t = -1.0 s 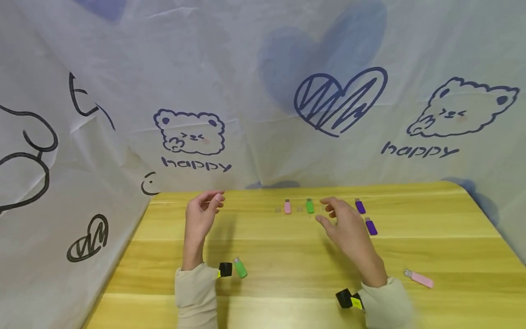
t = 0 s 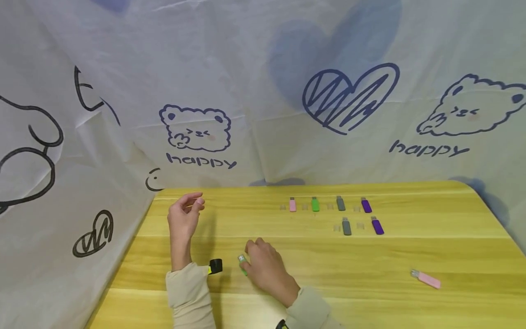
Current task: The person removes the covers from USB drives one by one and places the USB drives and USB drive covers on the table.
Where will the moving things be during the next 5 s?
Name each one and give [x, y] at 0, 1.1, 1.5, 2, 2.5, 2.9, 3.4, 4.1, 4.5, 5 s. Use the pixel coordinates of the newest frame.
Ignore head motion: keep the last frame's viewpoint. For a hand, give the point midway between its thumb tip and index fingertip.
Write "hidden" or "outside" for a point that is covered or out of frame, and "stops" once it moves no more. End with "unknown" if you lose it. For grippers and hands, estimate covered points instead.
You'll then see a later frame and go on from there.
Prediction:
green USB drive: [245, 267] [275, 244] [296, 226] [301, 216] [302, 215] [302, 215] [301, 215] [300, 217] [301, 217] [310, 217]
clear USB drive cover: [242, 259] [265, 244] [286, 226] [293, 213] [295, 212] [296, 213] [296, 213] [296, 214] [296, 215] [277, 208]
left hand: [204, 196] [239, 194] [261, 196] [284, 205] [293, 208] [294, 210] [294, 210] [294, 210] [293, 210] [279, 204]
right hand: [242, 255] [267, 242] [287, 224] [296, 212] [297, 211] [297, 212] [297, 212] [297, 213] [297, 214] [306, 213]

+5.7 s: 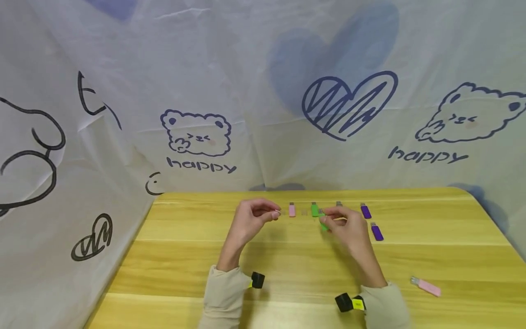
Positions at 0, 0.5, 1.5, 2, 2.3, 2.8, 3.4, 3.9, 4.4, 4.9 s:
green USB drive: [324, 224] [317, 233] stops
clear USB drive cover: [279, 213] [283, 217] [307, 231] stops
left hand: [277, 210] [282, 215] [303, 227] [307, 228] [306, 227] [292, 215] [279, 208] [275, 206] stops
right hand: [318, 213] [314, 224] [346, 207] [382, 206] [386, 208] [380, 207] [361, 207] [373, 226] [394, 256] [408, 275]

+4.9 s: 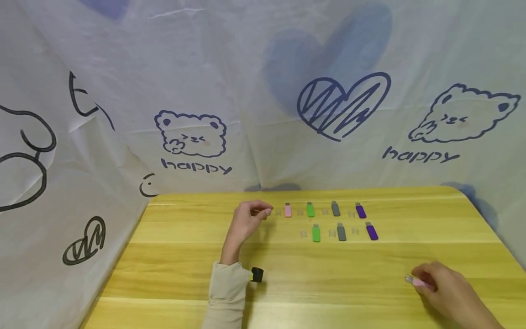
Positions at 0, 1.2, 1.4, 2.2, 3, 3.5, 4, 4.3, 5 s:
pink USB drive: [420, 283] [393, 260] [376, 248] [315, 218] [301, 216] [300, 217] [299, 218] [300, 219] [312, 219]
clear USB drive cover: [408, 279] [382, 255] [365, 243] [306, 217] [293, 213] [293, 215] [292, 216] [293, 217] [274, 214]
left hand: [269, 208] [271, 208] [273, 208] [283, 210] [289, 210] [290, 211] [289, 211] [289, 212] [270, 210]
right hand: [402, 274] [375, 253] [359, 241] [306, 213] [295, 212] [295, 212] [294, 213] [296, 214] [307, 213]

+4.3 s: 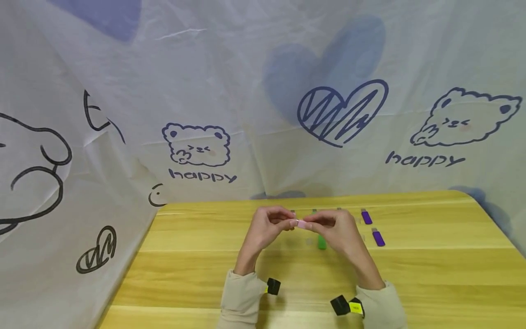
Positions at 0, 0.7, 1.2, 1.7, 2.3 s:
pink USB drive: [302, 224] [315, 225] [300, 237] [292, 240] [293, 242]
clear USB drive cover: [296, 222] [277, 220] [269, 225] [269, 228] [271, 232]
left hand: [293, 218] [274, 216] [268, 221] [266, 223] [269, 227]
right hand: [299, 219] [311, 219] [296, 228] [287, 231] [291, 231]

